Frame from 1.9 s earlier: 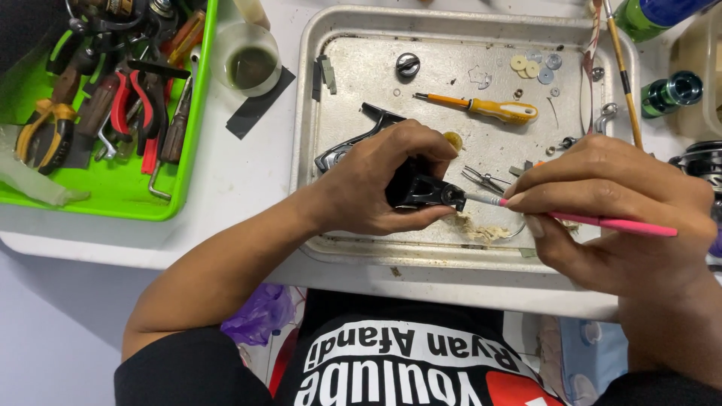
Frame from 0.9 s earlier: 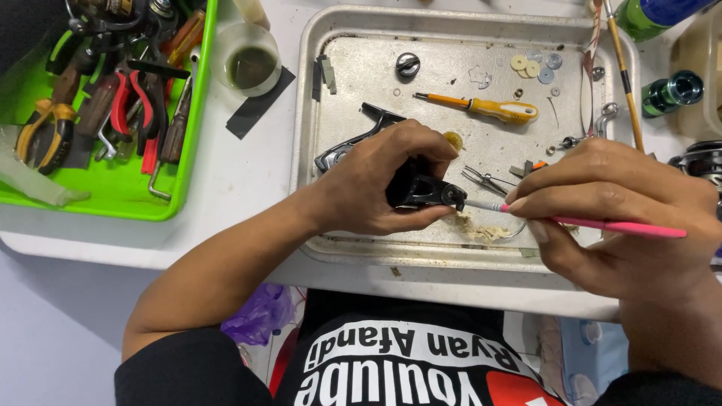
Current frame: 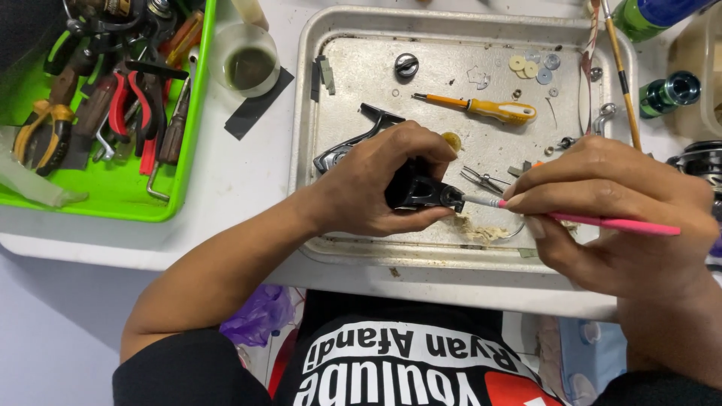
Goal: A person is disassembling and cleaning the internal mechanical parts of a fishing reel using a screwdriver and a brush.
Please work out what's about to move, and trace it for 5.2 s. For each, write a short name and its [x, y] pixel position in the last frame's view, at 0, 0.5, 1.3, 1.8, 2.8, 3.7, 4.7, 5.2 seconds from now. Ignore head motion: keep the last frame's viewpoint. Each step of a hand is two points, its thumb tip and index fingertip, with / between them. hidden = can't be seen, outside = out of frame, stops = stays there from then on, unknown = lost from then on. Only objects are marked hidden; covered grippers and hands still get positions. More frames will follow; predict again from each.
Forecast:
black fishing reel rotor: [417, 191] [419, 191] [421, 192] [423, 199] [367, 124] [406, 111] [425, 129] [443, 158]
pink-handled brush: [570, 217] [562, 220] [579, 212] [557, 219] [509, 94] [501, 152] [489, 158] [513, 168]
left hand: [446, 216]/[449, 157] [447, 216]/[451, 160] [448, 216]/[450, 162] [451, 216]/[454, 171] [375, 81]/[372, 53] [425, 139]/[409, 61] [435, 159]/[427, 115] [444, 191]/[453, 137]
right hand: [523, 205]/[517, 203] [517, 211]/[509, 206] [526, 201]/[520, 200] [508, 208]/[504, 209] [523, 129]/[493, 104] [487, 157]/[496, 149] [483, 156]/[491, 136] [485, 146]/[492, 120]

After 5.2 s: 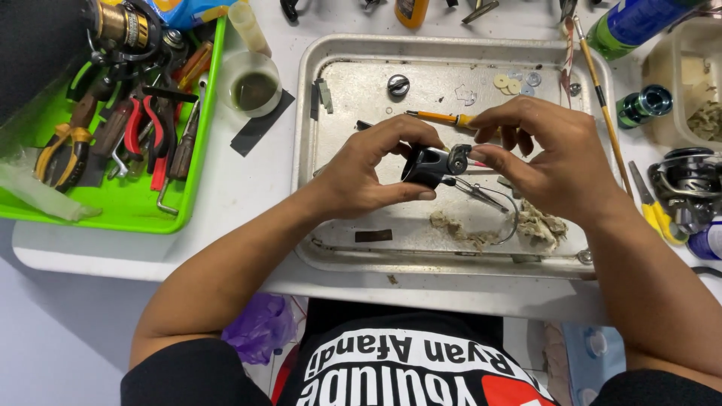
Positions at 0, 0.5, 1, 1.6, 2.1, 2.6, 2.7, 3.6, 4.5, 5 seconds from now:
black fishing reel rotor: [430, 165] [424, 151] [426, 156] stops
left hand: [432, 195]/[438, 146] [431, 177]/[427, 133] [431, 185]/[430, 139] [430, 184]/[430, 136] [431, 185]/[431, 137] [432, 186]/[432, 139] [433, 189]/[433, 140] [432, 183]/[430, 137] [433, 194]/[435, 142] [433, 192]/[434, 141]
right hand: [469, 153]/[474, 129] [468, 180]/[496, 155] [499, 157]/[490, 99] [505, 162]/[473, 96] [501, 137]/[490, 89] [469, 166]/[477, 104] [499, 138]/[483, 96] [486, 159]/[496, 113] [517, 167]/[485, 98] [523, 160]/[496, 98]

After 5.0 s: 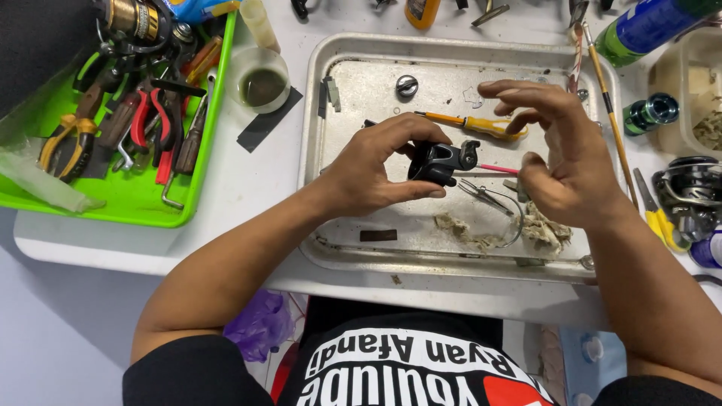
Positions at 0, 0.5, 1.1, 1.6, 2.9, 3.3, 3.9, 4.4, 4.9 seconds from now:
right hand: [534, 164]/[510, 101] [533, 161]/[507, 98] [531, 160]/[503, 98] [533, 140]/[514, 92] [515, 167]/[504, 96] [549, 156]/[533, 99] [535, 158]/[515, 95] [529, 150]/[518, 102] [491, 153]/[498, 105]

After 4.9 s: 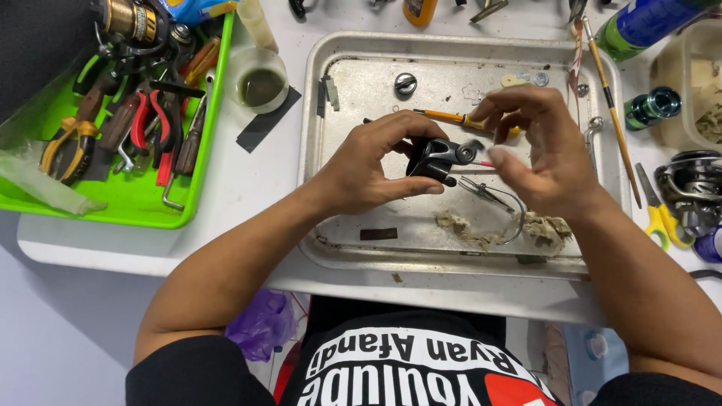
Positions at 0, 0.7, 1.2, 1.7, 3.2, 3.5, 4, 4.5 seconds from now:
black fishing reel rotor: [433, 158] [433, 157] [433, 157] [432, 154] [417, 121] [428, 143] [421, 128] [418, 122]
left hand: [441, 188]/[443, 142] [439, 186]/[443, 137] [439, 186]/[442, 138] [438, 184]/[440, 136] [415, 137]/[411, 97] [426, 163]/[423, 106] [420, 153]/[411, 102] [421, 142]/[409, 99]
right hand: [489, 150]/[495, 101] [534, 140]/[518, 87] [516, 144]/[511, 83] [480, 173]/[498, 105] [470, 132]/[460, 156] [459, 147]/[445, 186] [477, 139]/[465, 146] [507, 126]/[472, 148]

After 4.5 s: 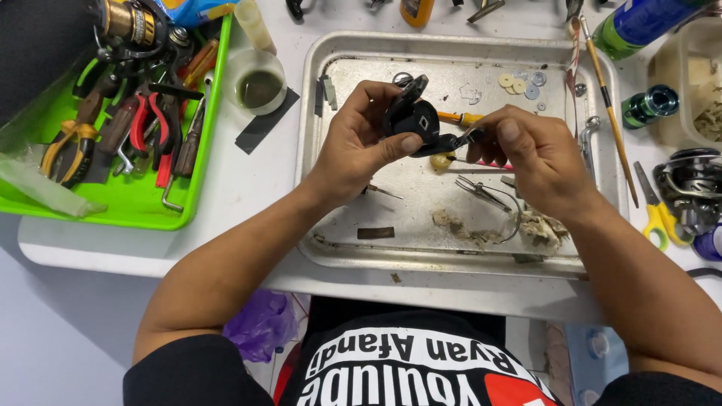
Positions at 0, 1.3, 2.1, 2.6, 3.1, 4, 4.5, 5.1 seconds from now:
black fishing reel rotor: [415, 121] [401, 113] [396, 119] [397, 124] [399, 125] [401, 128] [377, 84] [386, 90]
pink-handled brush: [493, 165] [493, 165] [527, 153] [527, 140] [515, 152] [515, 155] [511, 140] [487, 153]
left hand: [418, 140]/[406, 98] [411, 126]/[394, 101] [409, 116]/[379, 107] [409, 119]/[380, 111] [409, 119]/[382, 111] [418, 130]/[381, 116] [378, 85]/[362, 64] [393, 107]/[372, 71]
right hand: [505, 125]/[470, 147] [487, 130]/[486, 133] [515, 143]/[510, 128] [498, 140]/[482, 138] [487, 151]/[473, 147] [482, 156]/[471, 150] [514, 134]/[476, 107] [490, 159]/[480, 148]

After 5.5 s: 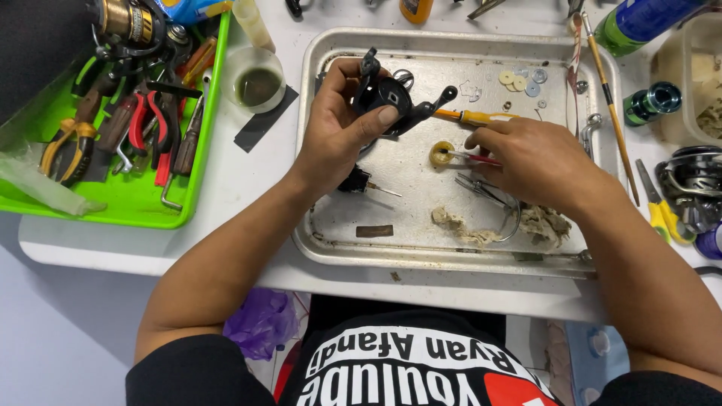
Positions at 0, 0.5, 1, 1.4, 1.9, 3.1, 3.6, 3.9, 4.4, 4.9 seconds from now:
black fishing reel rotor: [387, 99] [392, 115] [385, 116] [396, 132] [412, 159] [424, 177] [429, 188] [432, 192] [426, 188] [415, 175]
curved metal bail wire: [520, 210] [520, 210] [520, 212] [534, 208] [562, 206] [535, 181] [527, 189] [524, 197] [507, 193] [517, 186]
narrow dirty rag scrap: [463, 227] [463, 227] [463, 227] [463, 227] [491, 236] [477, 230] stops
left hand: [389, 113]/[377, 76] [395, 121]/[400, 70] [395, 107]/[389, 68] [418, 147]/[408, 98] [436, 177]/[429, 137] [443, 200]/[444, 152] [448, 196]/[448, 160] [453, 201]/[449, 168] [460, 213]/[444, 164] [434, 181]/[434, 154]
right hand: [475, 171]/[478, 153] [533, 106]/[547, 111] [504, 194]/[516, 194] [518, 191]/[523, 195] [538, 185]/[546, 188] [534, 125]/[540, 153] [538, 121]/[539, 151] [546, 127]/[549, 153] [531, 131]/[526, 121] [476, 214]/[481, 194]

